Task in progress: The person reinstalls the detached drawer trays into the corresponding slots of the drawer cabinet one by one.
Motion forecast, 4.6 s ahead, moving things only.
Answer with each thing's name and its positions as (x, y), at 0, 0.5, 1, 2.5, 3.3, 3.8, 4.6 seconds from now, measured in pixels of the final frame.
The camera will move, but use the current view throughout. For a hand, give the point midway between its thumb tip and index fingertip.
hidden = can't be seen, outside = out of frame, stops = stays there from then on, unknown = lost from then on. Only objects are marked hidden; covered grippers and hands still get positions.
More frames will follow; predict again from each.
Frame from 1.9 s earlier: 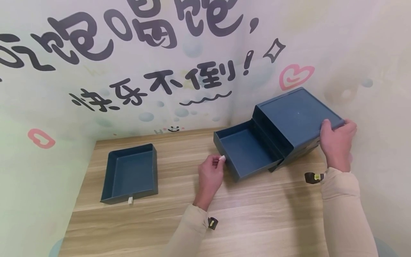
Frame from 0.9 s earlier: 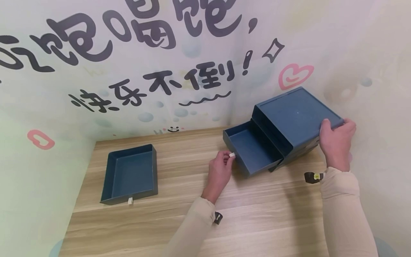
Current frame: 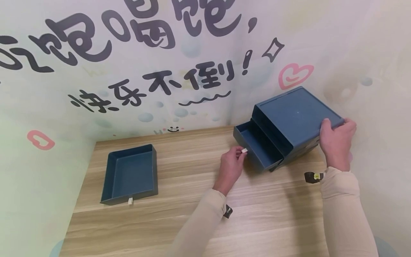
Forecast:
blue drawer tray with white tab: (258, 147) (260, 146) (261, 146) (265, 146) stops
left hand: (244, 151) (247, 149) (251, 148) (259, 144) (262, 143) (256, 142) (192, 147)

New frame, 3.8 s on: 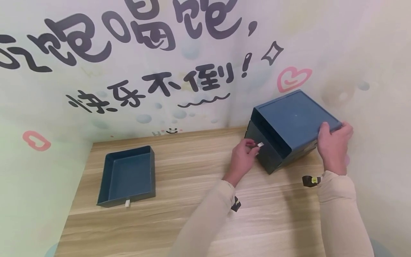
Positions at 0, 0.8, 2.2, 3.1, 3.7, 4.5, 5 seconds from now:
blue drawer tray with white tab: (128, 176) (128, 176) (128, 176) (128, 175) (124, 174) (133, 166) (155, 157)
left hand: (255, 144) (191, 148) (129, 199) (127, 203) (120, 201) (122, 193) (138, 182)

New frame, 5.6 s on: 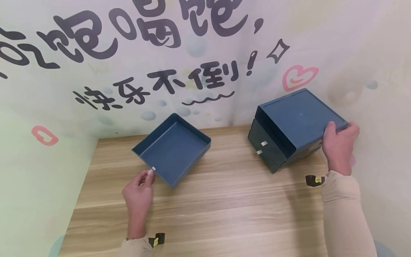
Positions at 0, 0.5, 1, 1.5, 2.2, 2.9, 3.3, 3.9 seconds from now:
blue drawer tray with white tab: (173, 149) (187, 147) (202, 144) (217, 144) (233, 142) (242, 143) (245, 142) (248, 142)
left hand: (152, 172) (163, 167) (176, 162) (186, 160) (201, 155) (210, 153) (211, 151) (214, 151)

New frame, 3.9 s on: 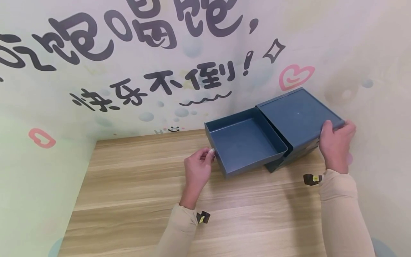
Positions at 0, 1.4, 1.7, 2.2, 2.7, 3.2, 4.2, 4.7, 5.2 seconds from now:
blue drawer tray with white tab: (245, 141) (252, 141) (254, 140) (256, 140) (258, 139) (260, 138) (263, 137) (264, 137) (267, 136)
left hand: (212, 151) (223, 148) (224, 146) (229, 145) (233, 145) (239, 144) (244, 142) (247, 140) (252, 139)

